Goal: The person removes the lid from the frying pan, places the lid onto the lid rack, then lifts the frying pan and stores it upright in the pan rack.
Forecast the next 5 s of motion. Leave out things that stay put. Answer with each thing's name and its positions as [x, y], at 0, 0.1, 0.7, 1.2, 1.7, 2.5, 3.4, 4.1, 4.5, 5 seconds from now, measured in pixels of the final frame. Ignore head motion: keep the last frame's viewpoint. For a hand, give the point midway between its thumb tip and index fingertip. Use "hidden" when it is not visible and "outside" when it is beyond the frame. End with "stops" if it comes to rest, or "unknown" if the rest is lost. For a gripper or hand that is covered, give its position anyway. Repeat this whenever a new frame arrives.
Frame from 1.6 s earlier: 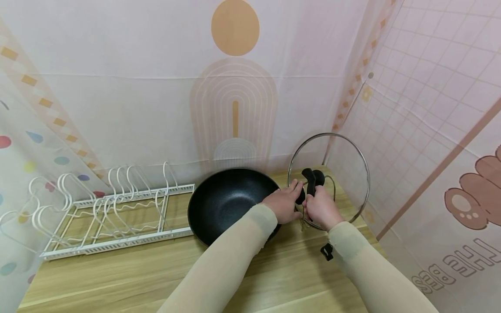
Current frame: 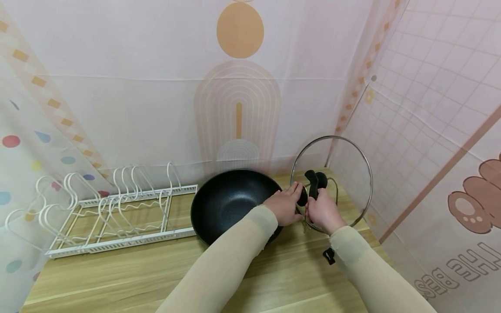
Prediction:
right hand: [300, 192] [300, 192] [300, 195] [302, 196] [302, 193] [286, 192] [260, 207] [264, 208] stops

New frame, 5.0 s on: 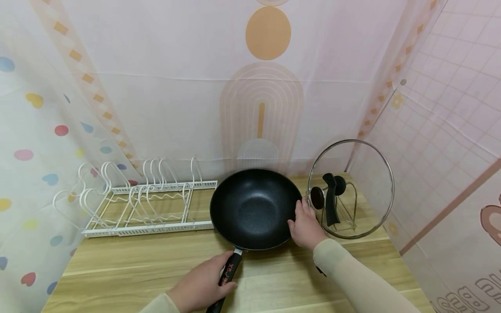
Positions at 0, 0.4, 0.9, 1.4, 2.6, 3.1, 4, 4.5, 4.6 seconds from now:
left hand: [226, 267] [225, 270] [225, 270] [226, 271] [229, 272] [230, 272] [233, 272] stops

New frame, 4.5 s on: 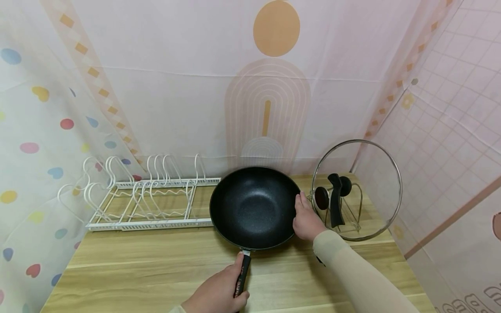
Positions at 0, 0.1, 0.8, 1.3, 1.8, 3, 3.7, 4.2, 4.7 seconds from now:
left hand: [236, 271] [236, 271] [237, 271] [238, 270] [242, 269] [247, 269] stops

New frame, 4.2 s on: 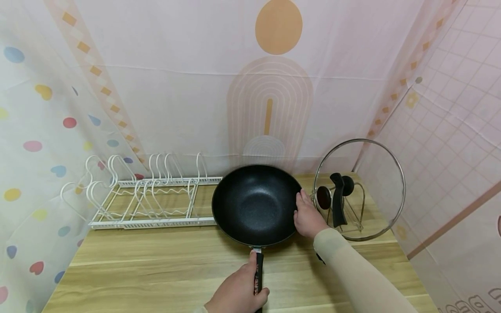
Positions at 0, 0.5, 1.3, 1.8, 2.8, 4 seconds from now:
left hand: [251, 268] [252, 269] [253, 268] [247, 261] [249, 258] [250, 247]
right hand: [285, 201] [284, 200] [283, 202] [281, 207] [279, 229] [252, 281]

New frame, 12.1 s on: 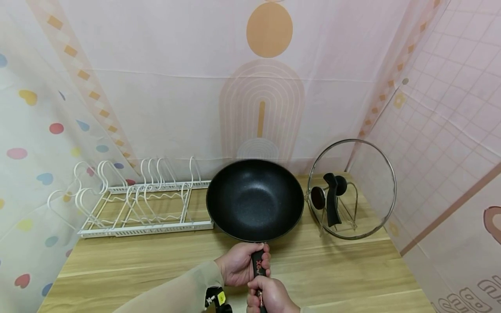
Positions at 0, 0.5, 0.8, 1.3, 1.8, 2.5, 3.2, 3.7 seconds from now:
black frying pan: [255, 201] [255, 199] [255, 198] [254, 196] [254, 195] [255, 192] stops

